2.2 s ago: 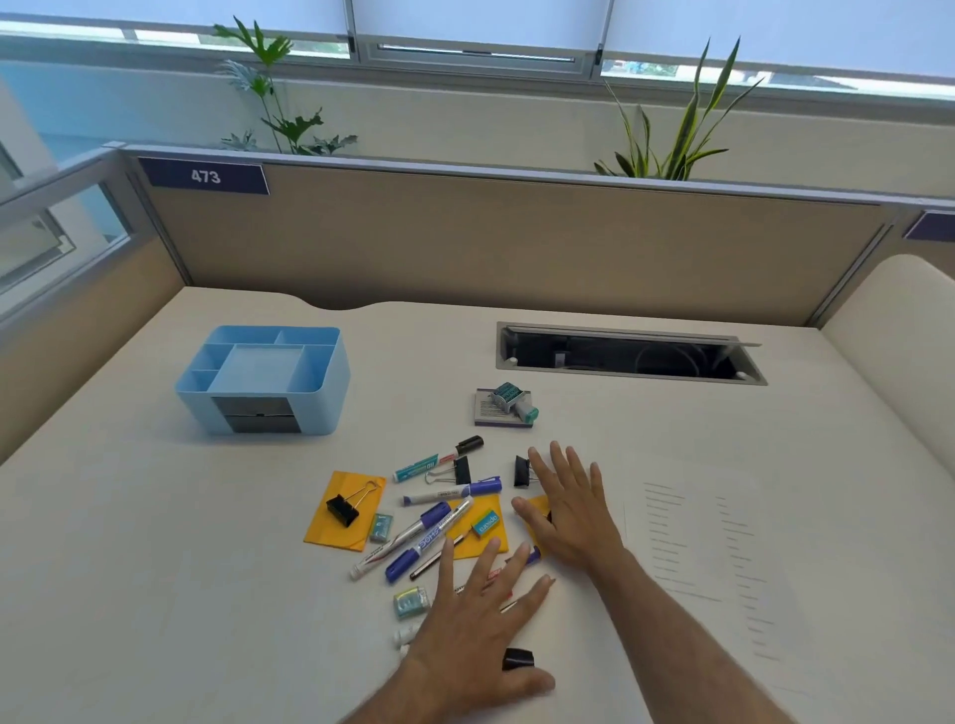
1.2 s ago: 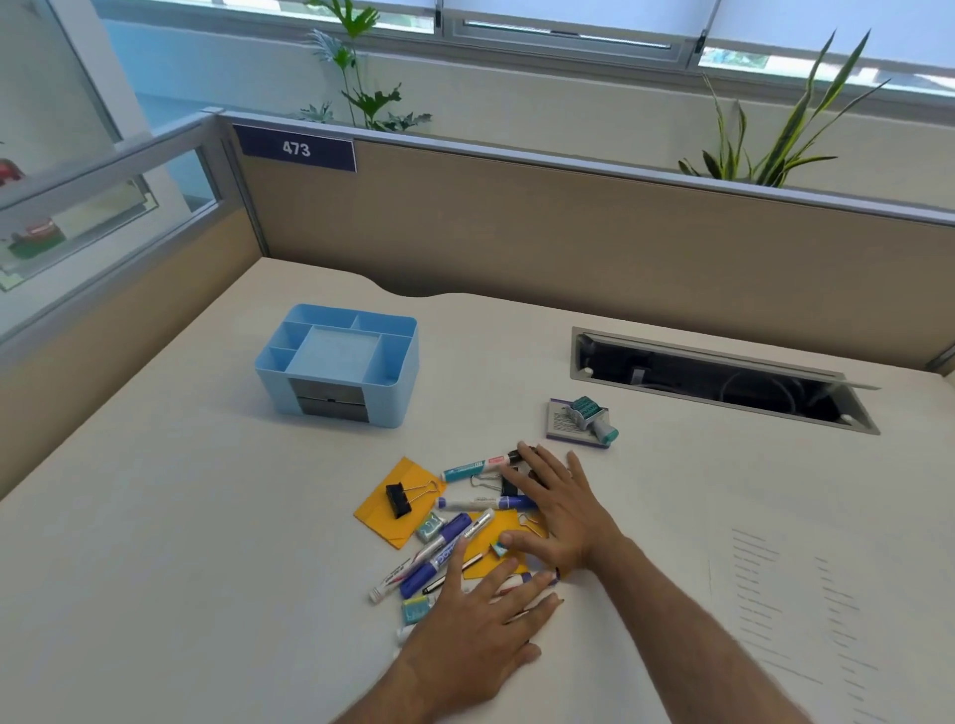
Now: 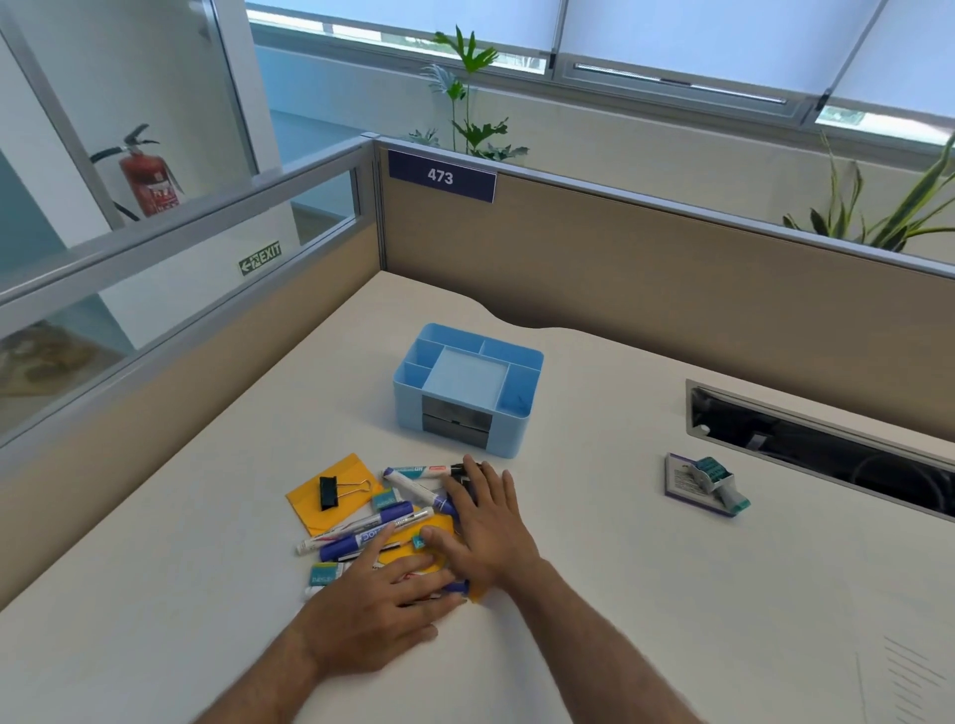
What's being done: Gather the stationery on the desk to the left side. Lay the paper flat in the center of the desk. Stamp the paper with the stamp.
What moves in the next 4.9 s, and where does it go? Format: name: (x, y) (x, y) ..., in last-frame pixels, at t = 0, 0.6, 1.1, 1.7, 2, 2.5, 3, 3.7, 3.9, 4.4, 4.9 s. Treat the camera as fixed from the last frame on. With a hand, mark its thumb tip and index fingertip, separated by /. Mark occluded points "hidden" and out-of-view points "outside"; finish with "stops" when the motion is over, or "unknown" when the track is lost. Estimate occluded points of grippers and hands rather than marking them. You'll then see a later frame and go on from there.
printed white paper sheet: (918, 679) (918, 679) (918, 679) outside outside (690, 680) (655, 666) (649, 651) stops
teal and grey stamp: (721, 482) (721, 482) (721, 482) (721, 482) (721, 482) (721, 482) (721, 482) (721, 482) (721, 482) (721, 482) (761, 478)
yellow sticky note pad: (475, 585) (485, 549) stops
whiteboard marker with blue end cap: (448, 588) (422, 582) (400, 576) stops
white marker with black cap: hidden (411, 617) (383, 621) stops
silver pen: hidden (443, 601) (424, 604) stops
left hand: (429, 630)/(456, 595) (459, 632)/(479, 560) (737, 667)/(731, 586) outside/(873, 719) outside/(799, 683) outside/(660, 626) outside/(633, 619) (669, 667)/(632, 565) (685, 565)/(644, 494) (715, 526)/(667, 465) (716, 529)/(671, 465)
right hand: (425, 522)/(442, 470) (510, 531)/(525, 480) (822, 695)/(853, 647) outside outside outside/(789, 691) outside/(789, 701) (783, 676)/(804, 646) (771, 576)/(796, 557) (728, 500)/(744, 492) (766, 496)/(769, 500)

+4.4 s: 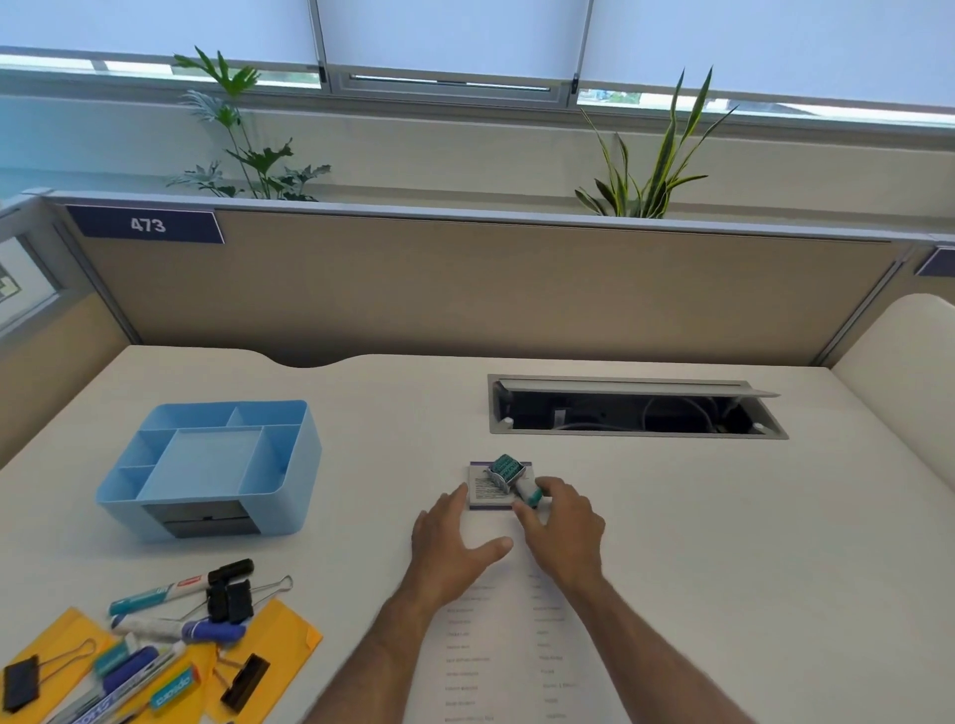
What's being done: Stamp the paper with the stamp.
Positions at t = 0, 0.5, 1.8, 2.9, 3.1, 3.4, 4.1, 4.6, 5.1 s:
teal and grey stamp: (515, 478) (545, 462) (503, 465) (509, 462) (511, 461) (530, 492) outside outside outside
left hand: (507, 532)/(460, 480) (509, 533)/(463, 478) (509, 504)/(477, 460) (510, 514)/(471, 459) (507, 520)/(469, 471) (514, 569)/(481, 505) outside/(532, 658) outside/(528, 693) outside/(526, 697)
right hand: (520, 496)/(537, 480) (549, 480)/(556, 483) (490, 455)/(503, 466) (491, 461)/(504, 464) (498, 454)/(512, 455) (519, 492)/(534, 494) outside outside outside

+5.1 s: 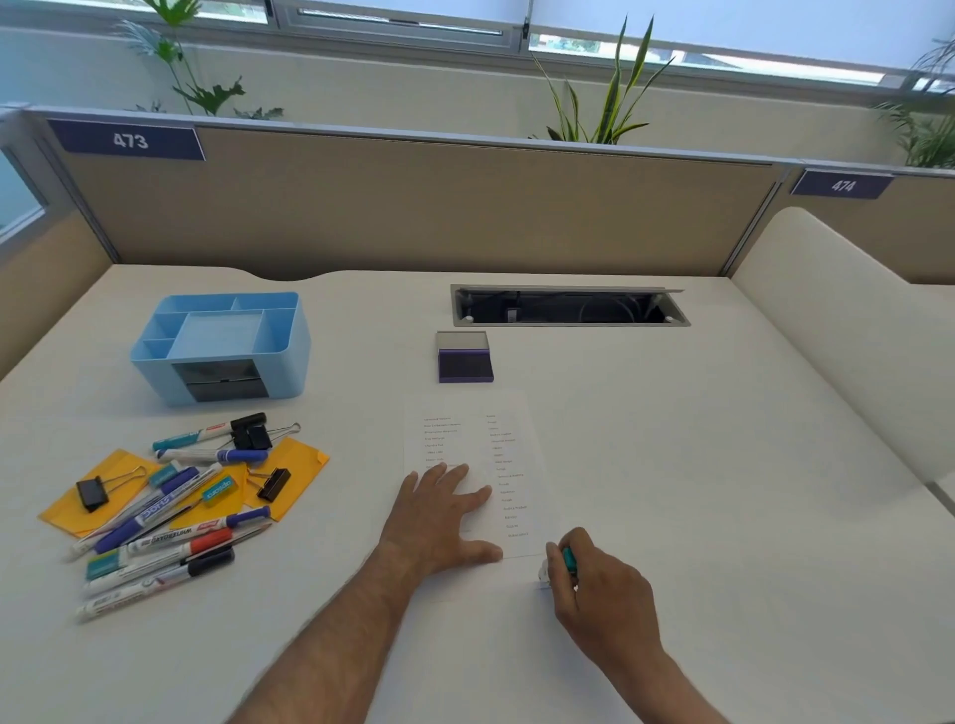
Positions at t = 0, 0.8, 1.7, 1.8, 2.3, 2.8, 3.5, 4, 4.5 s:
teal and grey stamp: (560, 566) (552, 570) (594, 460) (588, 437) (539, 353) (502, 307) (508, 323) (471, 347) (472, 352)
left hand: (500, 552)/(485, 482) (499, 553)/(484, 482) (497, 508)/(482, 453) (492, 486)/(473, 436) (454, 394)/(428, 368) (454, 373)/(435, 353) (456, 373)/(440, 352) (453, 408)/(413, 357) (450, 406)/(411, 361)
right hand: (552, 557)/(570, 572) (555, 555)/(572, 579) (595, 433)/(598, 456) (591, 420)/(593, 435) (534, 353)/(533, 373) (506, 312)/(496, 333) (513, 335)/(507, 345) (477, 356)/(482, 355) (471, 364)/(486, 349)

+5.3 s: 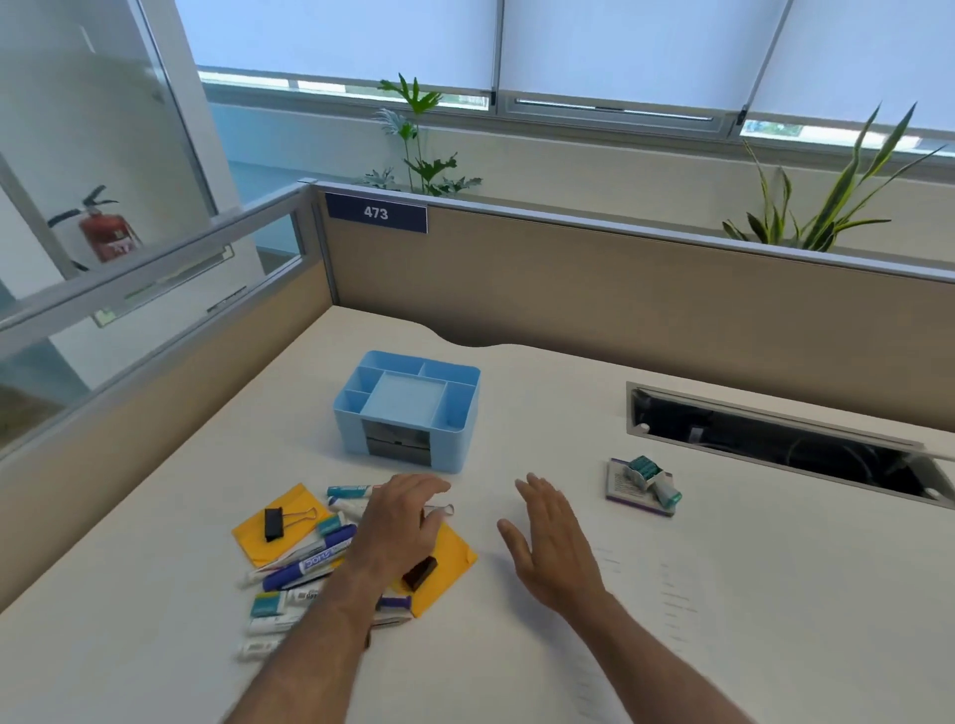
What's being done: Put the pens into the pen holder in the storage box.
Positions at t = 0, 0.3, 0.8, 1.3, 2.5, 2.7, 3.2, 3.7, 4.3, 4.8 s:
teal and white marker with black cap: (352, 493) (352, 493) (352, 493) (384, 489) (450, 390) (454, 378) (441, 405) (347, 392) stops
white marker with blue cap: (398, 529) (407, 532) (412, 484) (457, 409) (452, 419) stops
slim white marker with blue cap: (301, 554) (301, 554) (301, 554) (301, 554) (301, 554) (336, 537) (339, 532) (370, 473) (451, 410) (448, 391)
blue-barrelled marker: (310, 564) (310, 564) (310, 564) (310, 564) (310, 564) (310, 564) (310, 564) (323, 550) (338, 534) (332, 538)
left hand: (435, 512)/(443, 487) (398, 534)/(417, 512) (420, 493)/(409, 430) (364, 488)/(366, 469) (347, 511)/(341, 500) (328, 556)/(322, 547) (332, 546)/(325, 541) (362, 469)/(347, 450) (340, 529)/(324, 513) (320, 551)/(317, 533)
right hand: (501, 521)/(515, 480) (438, 537)/(443, 498) (411, 484)/(417, 457) (459, 402)/(459, 389) (468, 382)/(473, 360) (466, 373)/(466, 353) (454, 407)/(453, 391) (353, 506)/(363, 465) (462, 406)/(465, 383) (459, 377)/(467, 359)

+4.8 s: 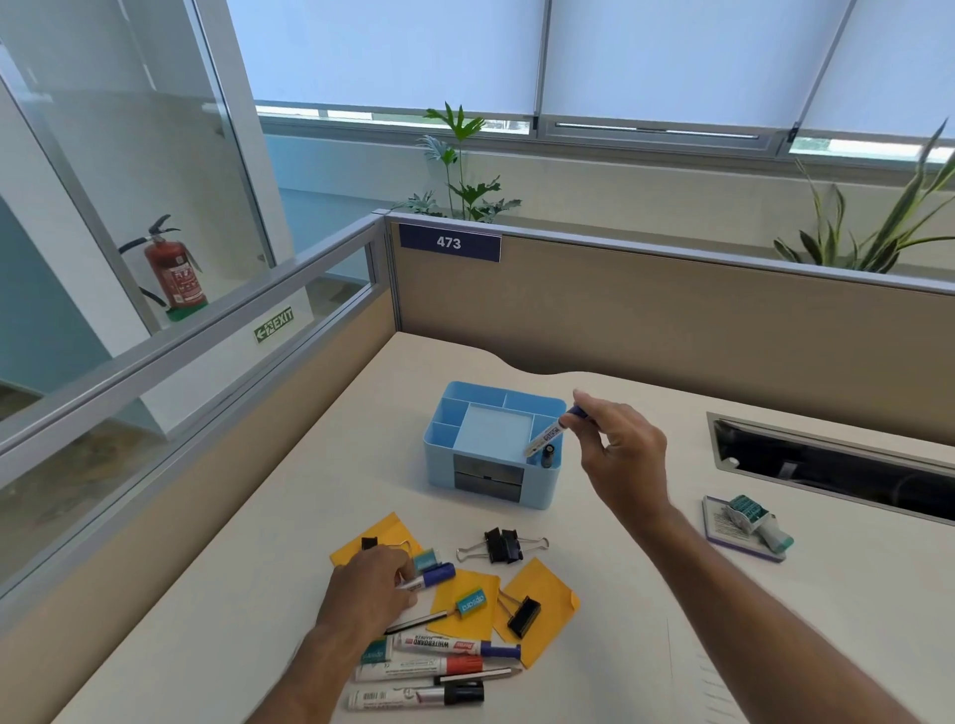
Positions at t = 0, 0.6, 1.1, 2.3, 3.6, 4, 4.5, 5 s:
slim white marker with blue cap: (555, 430) (563, 408) (546, 453) hidden (545, 458) stops
blue-barrelled marker: (427, 578) (427, 577) (432, 561) (566, 432) (543, 431) stops
whiteboard marker with blue end cap: (455, 645) (455, 645) (455, 645) (486, 647) (573, 480) (577, 436) (551, 414) (551, 414)
white marker with red cap: (421, 669) (421, 669) (421, 669) (421, 669) (421, 669) (419, 667) (453, 641) (494, 558)
left hand: (421, 593)/(416, 573) (420, 595)/(416, 581) (429, 580)/(421, 571) (480, 650)/(475, 631) (471, 650)/(461, 618) (414, 681)/(420, 650) (428, 653)/(430, 638) (493, 578)/(482, 568)
right hand: (575, 418)/(580, 400) (579, 412)/(582, 395) (553, 452)/(546, 448) (592, 422)/(596, 420) (585, 464)/(593, 443) (597, 420)/(603, 404) (566, 460)/(563, 445) (505, 533)/(506, 504)

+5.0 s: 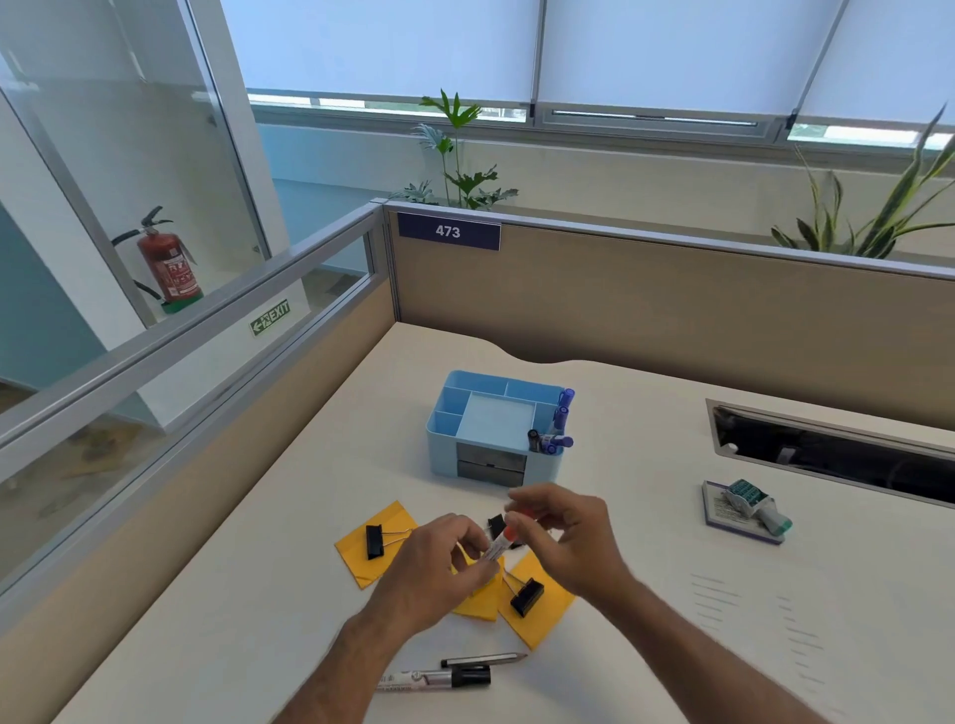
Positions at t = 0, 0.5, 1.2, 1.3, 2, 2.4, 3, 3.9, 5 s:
white marker with red cap: (500, 543) (564, 455) (553, 435) (554, 433) (571, 438) (565, 423) (557, 427) (558, 427) hidden
white marker with black cap: (430, 679) (449, 676) (448, 654) (450, 642) (458, 634) (457, 633) (480, 585) (536, 486) (549, 435)
left hand: (499, 563)/(488, 553) (464, 718)/(454, 660) (463, 673)/(455, 643) (467, 662)/(458, 631) (475, 656)/(464, 628) (476, 656)/(467, 626) (487, 610)/(475, 591) (499, 559)/(481, 535) (447, 554)/(445, 552)
right hand: (510, 518)/(511, 491) (583, 428)/(590, 421) (559, 436)/(567, 433) (562, 431)/(568, 430) (583, 410)/(590, 413) (588, 402)/(593, 403) (560, 422)/(561, 425) (537, 476)/(547, 447) (550, 444)/(558, 420)

